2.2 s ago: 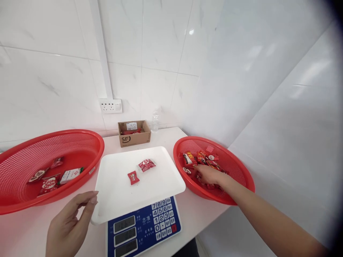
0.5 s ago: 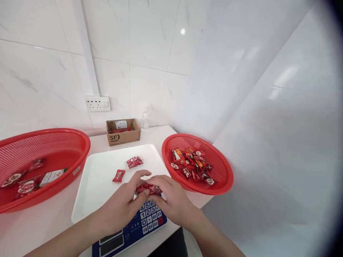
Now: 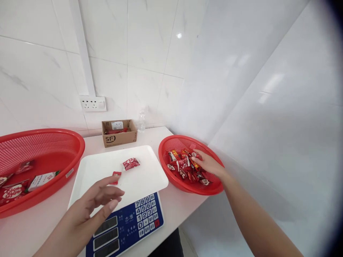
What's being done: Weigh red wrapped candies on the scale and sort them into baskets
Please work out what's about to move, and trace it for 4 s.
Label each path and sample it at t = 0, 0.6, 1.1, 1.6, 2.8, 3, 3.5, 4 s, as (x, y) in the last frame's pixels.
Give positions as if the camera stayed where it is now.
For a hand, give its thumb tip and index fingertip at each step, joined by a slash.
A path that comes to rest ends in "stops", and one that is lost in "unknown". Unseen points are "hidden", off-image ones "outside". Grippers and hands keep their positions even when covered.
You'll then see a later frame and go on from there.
red candy with white circle: hidden hidden hidden hidden (117, 185) (117, 185) (124, 180) hidden
red and black candy: hidden hidden hidden hidden (136, 174) (132, 164) (131, 174) (131, 178)
left hand: (112, 200)/(115, 180) (98, 209)/(103, 196) (99, 210)/(104, 201) (98, 211)/(105, 203) (94, 218)/(103, 209) (103, 213)/(114, 199) (120, 204)/(127, 187) (140, 185)/(138, 163)
right hand: (193, 158)/(192, 150) (192, 167)/(192, 164) (187, 172)/(187, 168) (196, 182)/(194, 176) (136, 164)/(134, 157) (139, 175)/(138, 164) (129, 180)/(129, 168) (144, 180)/(142, 168)

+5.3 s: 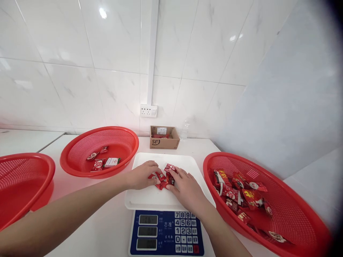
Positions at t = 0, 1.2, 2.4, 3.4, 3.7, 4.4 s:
red and black candy: (170, 180) (172, 185) (168, 189) (170, 187) (172, 189) (173, 192)
left hand: (159, 181)/(162, 176) (162, 185)/(168, 175) (153, 187)/(163, 193) (160, 182)/(159, 180) (157, 185)/(158, 182) (172, 190)/(171, 170)
right hand: (168, 184)/(167, 169) (173, 189)/(170, 176) (170, 192)/(162, 183) (168, 184)/(164, 171) (167, 186)/(163, 174) (174, 183)/(166, 173)

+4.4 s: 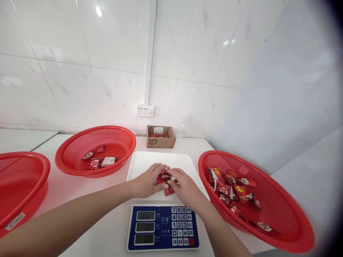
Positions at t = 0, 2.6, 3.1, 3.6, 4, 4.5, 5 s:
red candy with white circle: (161, 179) (151, 173) (151, 173) (151, 173) (155, 175) (144, 167) hidden
red and black candy: (169, 188) (166, 178) stops
red plastic basket: (96, 151) (27, 216) (17, 197) stops
red plastic basket: (19, 189) (19, 189) (90, 144) (96, 150) stops
left hand: (168, 186)/(168, 167) (54, 161)/(72, 153) (87, 161)/(96, 157) (128, 167)/(133, 160) (153, 182)/(157, 177) (138, 165)/(143, 165) (121, 149)/(120, 150)

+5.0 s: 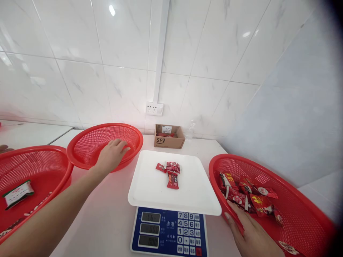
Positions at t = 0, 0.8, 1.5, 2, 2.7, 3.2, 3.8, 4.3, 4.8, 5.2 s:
small red candy: (161, 168) (144, 154) (109, 156) stops
red candy packet with white lettering: (173, 167) (173, 167) (173, 167) (172, 166) (173, 171) (173, 175) (189, 171) (184, 173) (186, 177) (190, 176)
red and black candy: (173, 181) (173, 181) (176, 183) (155, 171) (158, 173) (163, 178) (165, 174) (169, 176) (171, 186) (171, 184)
left hand: (129, 147)/(128, 147) (141, 155)/(145, 156) (174, 184)/(179, 185) (159, 165)/(159, 169) (165, 172)/(166, 165) (170, 167)/(170, 173) (168, 171)/(160, 154) (174, 179)/(174, 174) (169, 171)/(167, 181) (168, 168)/(167, 179)
right hand: (229, 213)/(228, 202) (229, 214)/(227, 203) (230, 214)/(228, 202) (176, 175)/(173, 163) (176, 165)/(173, 159) (174, 173)/(174, 184) (193, 170)/(188, 182) (179, 179)/(177, 177) (180, 180)/(179, 180) (182, 180)/(181, 180)

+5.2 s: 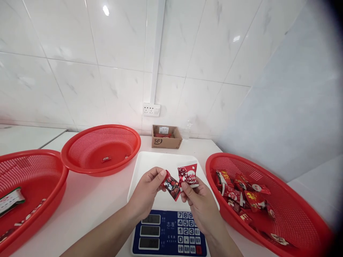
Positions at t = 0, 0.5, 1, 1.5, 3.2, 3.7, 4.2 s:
red candy packet with white lettering: (188, 176) (186, 177) (180, 181) (180, 208) (124, 156) stops
red and black candy: (171, 185) (167, 181) (165, 181) (168, 189) (112, 154) stops
left hand: (167, 169)/(167, 180) (168, 172)/(169, 175) (178, 181)/(175, 181) (183, 199)/(180, 197) unknown
right hand: (181, 181)/(181, 180) (183, 182)/(180, 180) (174, 188)/(170, 184) (175, 186)/(174, 188) (227, 196)/(223, 198) (236, 182)/(236, 179) (209, 158)/(207, 162)

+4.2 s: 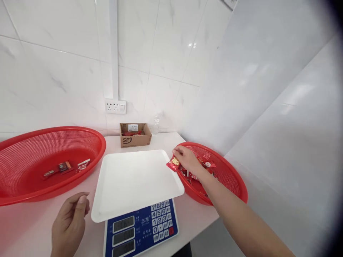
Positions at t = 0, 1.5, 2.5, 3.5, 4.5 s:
red candy packet with yellow label: (174, 163) (134, 176) stops
right hand: (174, 150)/(173, 154) (191, 175)/(191, 173) (153, 167)/(150, 158) (132, 188)/(132, 170) (179, 169)/(177, 158)

